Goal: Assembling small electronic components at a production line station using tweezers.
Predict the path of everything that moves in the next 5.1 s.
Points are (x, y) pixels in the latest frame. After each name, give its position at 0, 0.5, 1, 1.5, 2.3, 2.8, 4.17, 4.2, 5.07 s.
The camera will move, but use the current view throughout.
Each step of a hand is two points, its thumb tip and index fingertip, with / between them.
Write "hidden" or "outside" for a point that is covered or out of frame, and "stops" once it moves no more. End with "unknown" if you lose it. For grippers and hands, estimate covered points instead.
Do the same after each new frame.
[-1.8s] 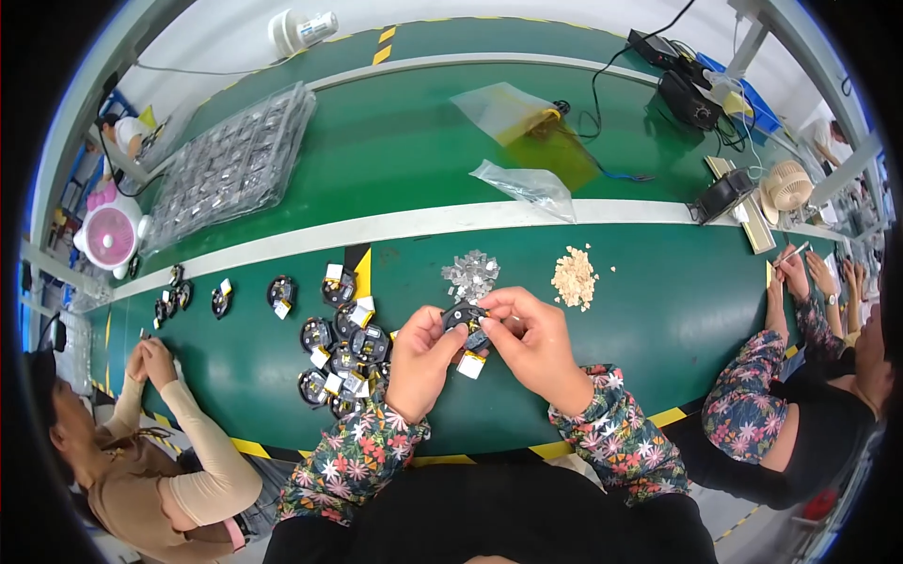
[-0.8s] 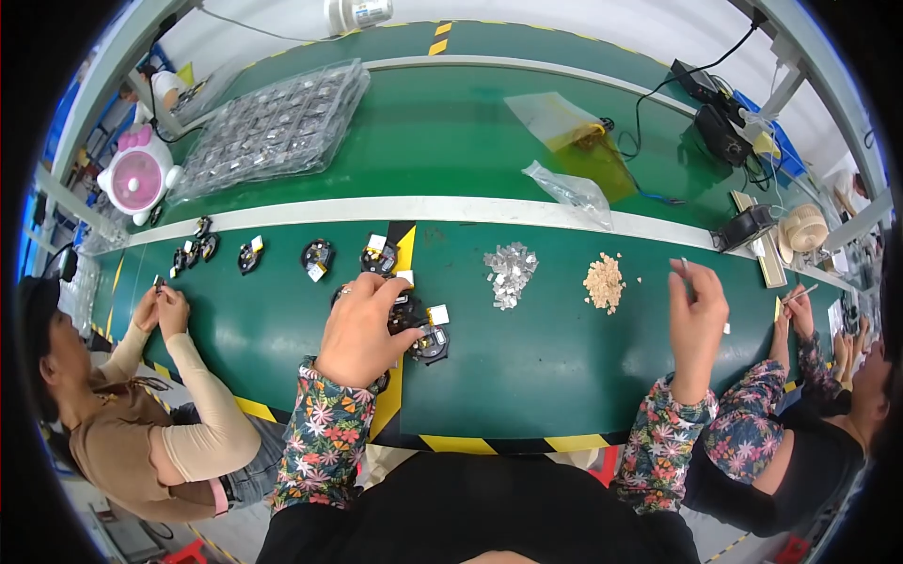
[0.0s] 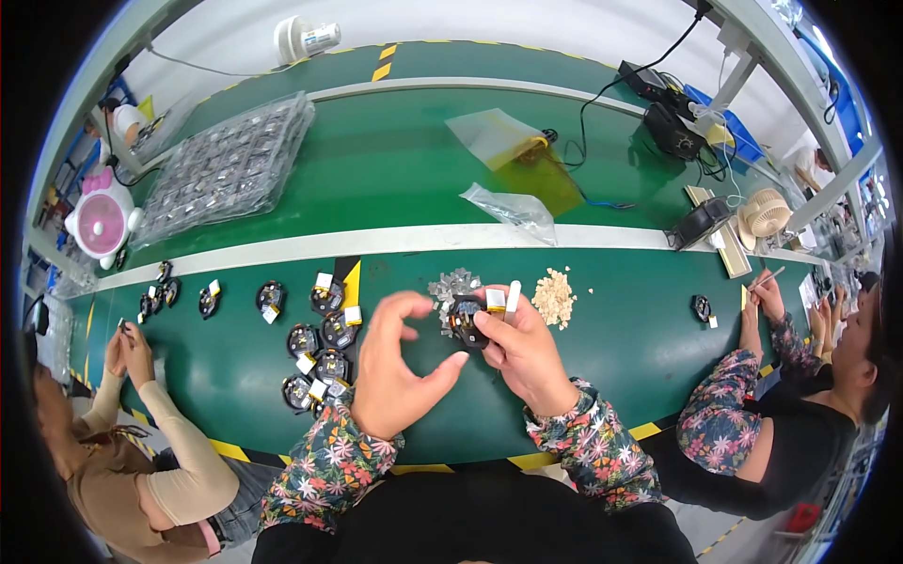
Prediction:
metal tweezers: (511, 303) (436, 327) (451, 343) (453, 352) (476, 352) (504, 299) (471, 307) (470, 309) (491, 341)
round black electronic module with battery: (470, 320) (449, 344) (452, 361) (453, 367) (450, 367) (458, 366) (463, 378) (462, 377) (456, 366)
left hand: (462, 355)/(445, 320) (442, 340)/(439, 321) (452, 354)/(457, 331) (452, 358)/(459, 333) (447, 350)/(458, 337) (451, 360)/(464, 340) (463, 370)/(474, 358) (462, 369)/(473, 356) (458, 358)/(462, 346)
right hand: (484, 316)/(481, 297) (471, 343)/(475, 304) (474, 349)/(469, 340) (471, 348)/(472, 345) (468, 357)/(471, 354) (488, 324)/(494, 327) (480, 316)/(486, 308) (481, 317)/(487, 309) (477, 346)/(479, 341)

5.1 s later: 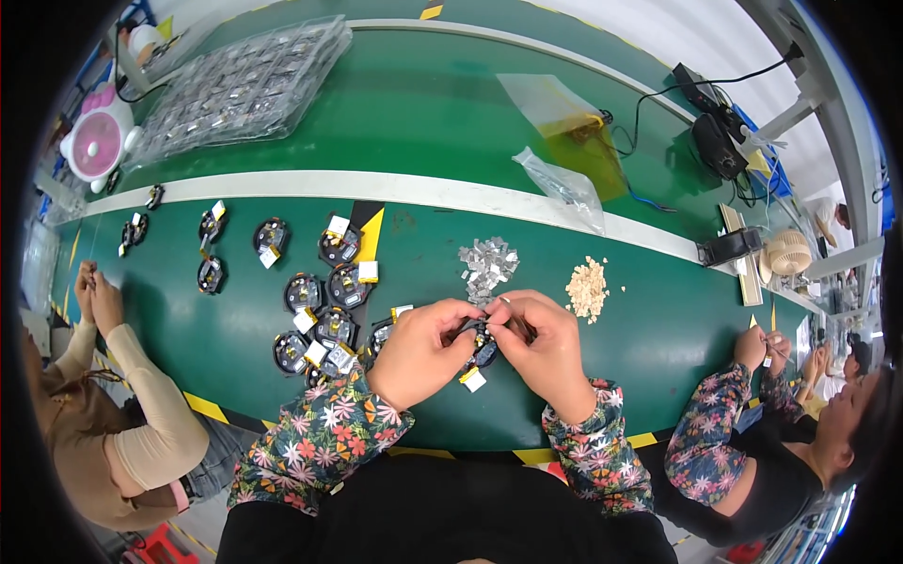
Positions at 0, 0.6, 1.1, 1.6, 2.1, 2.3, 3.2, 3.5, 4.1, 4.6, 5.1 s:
metal tweezers: (516, 323) (484, 334) (475, 340) (470, 345) (515, 309) (504, 311) (489, 324) (488, 325) (496, 316) (577, 316) (545, 333)
round black electronic module with battery: (476, 344) (473, 346) (475, 343) (475, 339) (469, 329) (467, 321) (466, 330) (464, 332) (466, 318) (473, 322) (473, 330)
left hand: (478, 335)/(483, 321) (479, 340)/(484, 321) (480, 346)/(487, 320) (478, 346)/(483, 317) (469, 318)/(474, 305) (463, 312)/(469, 296) (467, 324)/(473, 302) (462, 326)/(468, 304) (470, 312)/(474, 289) (475, 320)/(483, 299) (480, 326)/(488, 304)
right hand: (500, 325)/(505, 320) (496, 331)/(500, 330) (499, 337)/(498, 334) (500, 337)/(495, 333) (510, 316)/(514, 312) (515, 324)/(516, 335) (494, 334)/(508, 357) (489, 336)/(497, 359) (501, 321)/(507, 336) (572, 305)/(554, 311) (520, 326)/(510, 314)

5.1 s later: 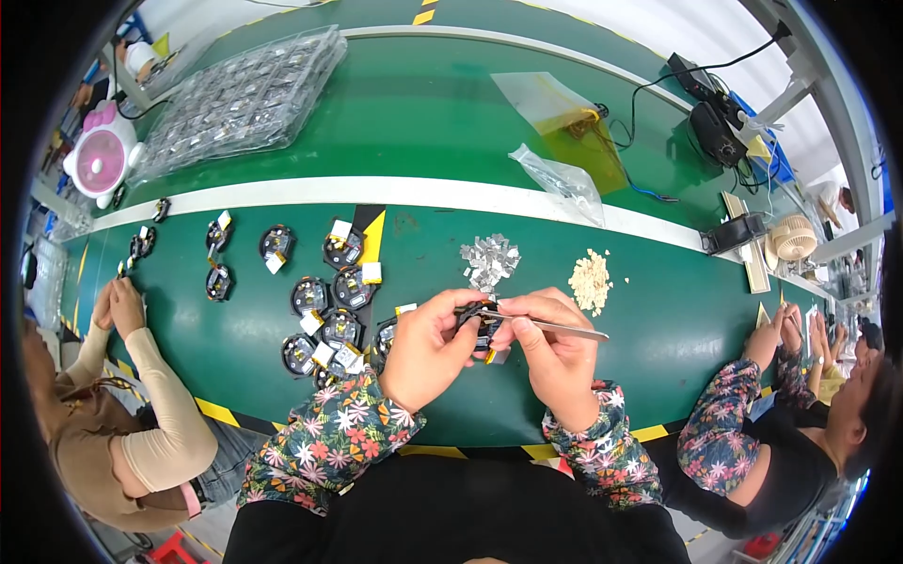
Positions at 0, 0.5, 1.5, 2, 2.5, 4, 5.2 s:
metal tweezers: (547, 326) (538, 333) (535, 264) (565, 255) (517, 285) (654, 273) (492, 327)
round black electronic module with battery: (478, 327) (475, 332) (470, 313) (468, 299) (468, 287) (714, 338) (714, 338)
round black electronic module with battery: (387, 337) (387, 337) (387, 337) (387, 337) hidden (410, 345) (486, 339)
left hand: (484, 322)/(491, 300) (479, 329)/(484, 306) (459, 314)/(465, 287) (487, 350)/(516, 324) (472, 289)/(467, 278) (417, 364)/(426, 302) (479, 332)/(490, 309)
right hand: (522, 320)/(511, 308) (507, 322)/(499, 314) (537, 281)/(523, 285) (566, 272)/(549, 266) (512, 300)/(522, 278) (643, 299)/(651, 286) (502, 330)/(505, 320)

